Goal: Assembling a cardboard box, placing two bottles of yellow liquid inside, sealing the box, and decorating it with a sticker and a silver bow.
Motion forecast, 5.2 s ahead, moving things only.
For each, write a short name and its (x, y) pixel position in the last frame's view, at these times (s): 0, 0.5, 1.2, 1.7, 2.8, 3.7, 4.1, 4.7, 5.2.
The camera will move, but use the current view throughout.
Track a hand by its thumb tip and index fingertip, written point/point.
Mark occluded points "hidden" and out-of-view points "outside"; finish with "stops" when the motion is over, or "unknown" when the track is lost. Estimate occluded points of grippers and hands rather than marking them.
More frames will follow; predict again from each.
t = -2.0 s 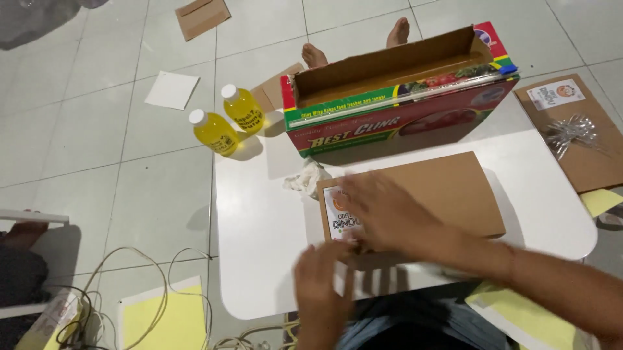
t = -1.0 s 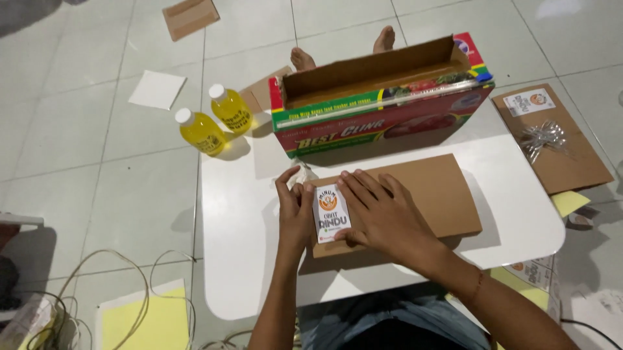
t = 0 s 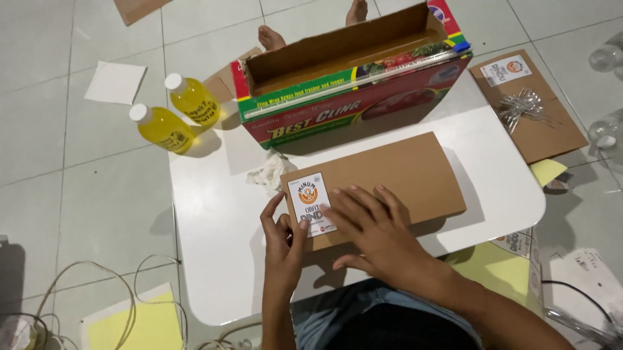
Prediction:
yellow-backed sticker sheet: (501, 269) (501, 269) (501, 269) (501, 269) (501, 269) (501, 269) (517, 257) (542, 236) (532, 248)
brown cardboard box with sticker: (373, 191) (364, 194) (359, 193) (358, 192) (364, 187) stops
left hand: (303, 221)/(279, 194) (302, 223)/(271, 196) (306, 225)/(282, 199) (304, 225)/(281, 194) (310, 228)/(291, 199) (306, 223)/(281, 200) (304, 221)/(283, 197) (303, 220)/(282, 196) (308, 219)/(288, 196)
right hand: (335, 262)/(327, 205) (428, 177)/(439, 142) (415, 192)/(431, 147) (417, 201)/(428, 158) (329, 268)/(325, 209) (479, 167)/(485, 141) (435, 268)/(455, 271) (489, 256)/(508, 246) (470, 220)/(490, 203)

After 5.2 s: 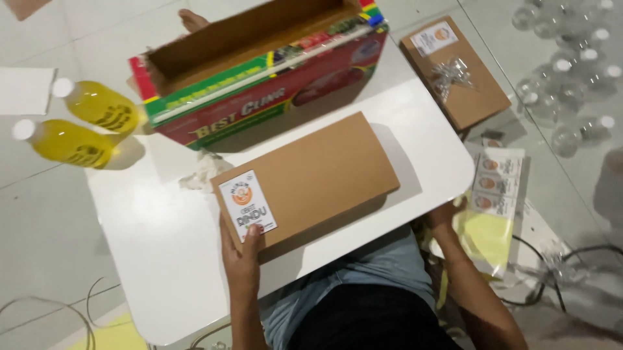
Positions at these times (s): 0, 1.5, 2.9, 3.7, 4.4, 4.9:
silver pull-bow ribbon: (553, 267) (320, 146) (230, 157) (249, 162) stops
left hand: (254, 228)/(232, 205) (246, 234)/(237, 205) stops
right hand: (426, 196)/(442, 177) (265, 222)/(265, 210) (242, 220)/(235, 204) (267, 230)/(273, 222) (264, 233)/(268, 223) (266, 233)/(262, 224)

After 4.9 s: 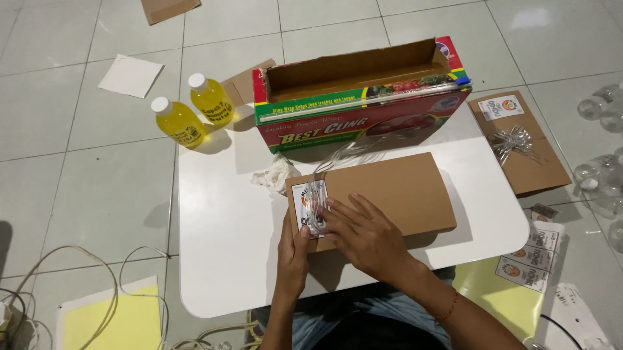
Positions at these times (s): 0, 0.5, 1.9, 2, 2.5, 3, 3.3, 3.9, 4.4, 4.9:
silver pull-bow ribbon: (323, 170) (326, 168) (378, 180) (376, 179) (375, 178) (376, 176) (376, 176) (376, 173) (377, 173) (380, 176)
crumpled white tissue: (275, 174) (275, 174) (275, 174) (275, 174) (275, 174) (275, 174) (275, 174) (275, 174) (280, 174) (239, 270)
left hand: (304, 228)/(304, 205) (301, 226)/(301, 203) (297, 208)/(260, 182) (310, 201)/(280, 174) (312, 190)/(301, 186) (314, 188)/(302, 187) (309, 187)/(302, 181) (333, 239)/(296, 185) (273, 172)/(283, 155) (246, 267)/(238, 236)
right hand: (329, 233)/(328, 224) (327, 245)/(323, 232) (422, 197)/(422, 194) stops

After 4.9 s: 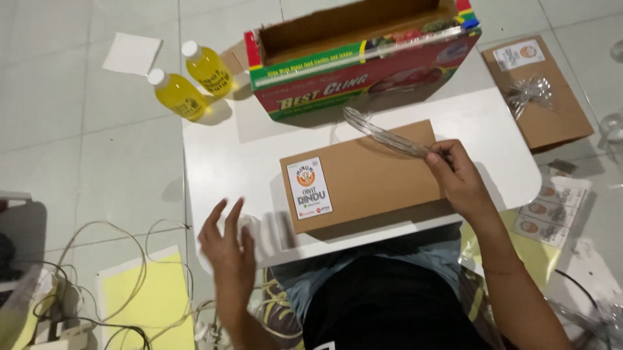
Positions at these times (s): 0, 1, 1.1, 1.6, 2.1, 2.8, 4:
silver pull-bow ribbon: (385, 138) (372, 142) (351, 153) (322, 143) (328, 142) (333, 142) (356, 148)
crumpled white tissue: (243, 233) (230, 233) stops
left hand: (251, 231)/(242, 201) (342, 206)/(333, 184) (365, 198)/(365, 183) (337, 163)/(334, 161) (360, 176)/(350, 172) (360, 178)/(348, 162) (358, 183)/(360, 178)
right hand: (431, 159)/(429, 154) (412, 175)/(420, 170) (393, 184)/(399, 177) (359, 190)/(359, 176) (357, 196)/(364, 188) (367, 191)/(380, 164) (410, 83)/(447, 26)

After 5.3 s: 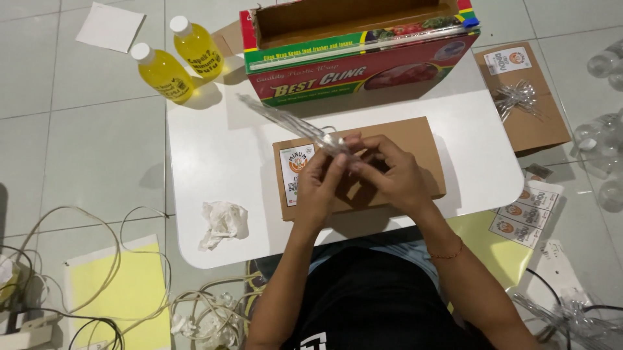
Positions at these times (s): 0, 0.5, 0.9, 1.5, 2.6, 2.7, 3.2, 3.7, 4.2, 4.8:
silver pull-bow ribbon: (310, 131) (295, 136) (294, 133) (299, 133) (306, 133) (306, 133) (306, 137) (307, 140) (303, 137) (297, 145)
left hand: (346, 158)/(351, 138) (321, 150)/(321, 126) (326, 150)/(326, 126) (323, 149)/(331, 122) (329, 151)/(340, 128) (326, 150)/(337, 127) (320, 148)/(333, 126) (334, 155)/(335, 141) (327, 154)/(334, 138) (322, 155)/(327, 141)
right hand: (350, 162)/(350, 147) (366, 152)/(356, 148) (348, 167)/(349, 153) (364, 158)/(353, 157) (342, 176)/(350, 157) (343, 174)/(352, 160) (356, 163)/(358, 154) (356, 162)/(357, 154) (354, 165)/(355, 158) (357, 160)/(356, 151)

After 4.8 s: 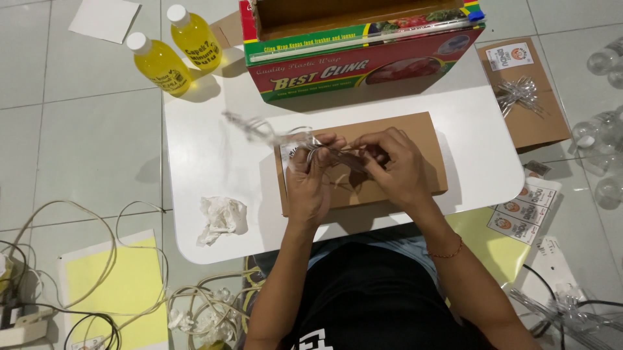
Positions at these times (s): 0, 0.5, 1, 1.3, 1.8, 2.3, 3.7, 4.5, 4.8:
silver pull-bow ribbon: (300, 141) (295, 153) (295, 150) (295, 141) (296, 137) (296, 138) (328, 145) (337, 150) (333, 156)
left hand: (326, 151)/(330, 137) (325, 148)/(331, 135) (327, 148)/(329, 131) (330, 151)/(326, 135) (319, 145)/(321, 136) (313, 143)/(317, 136) (335, 153)/(333, 137) (342, 159)/(347, 138) (341, 162)/(347, 141)
right hand: (360, 156)/(359, 148) (361, 171)/(355, 154) (346, 169)/(350, 159) (348, 163)/(354, 160) (375, 148)/(374, 153) (410, 153)/(409, 165) (383, 246)/(389, 247) (396, 254)/(408, 254) (447, 257)/(443, 248)

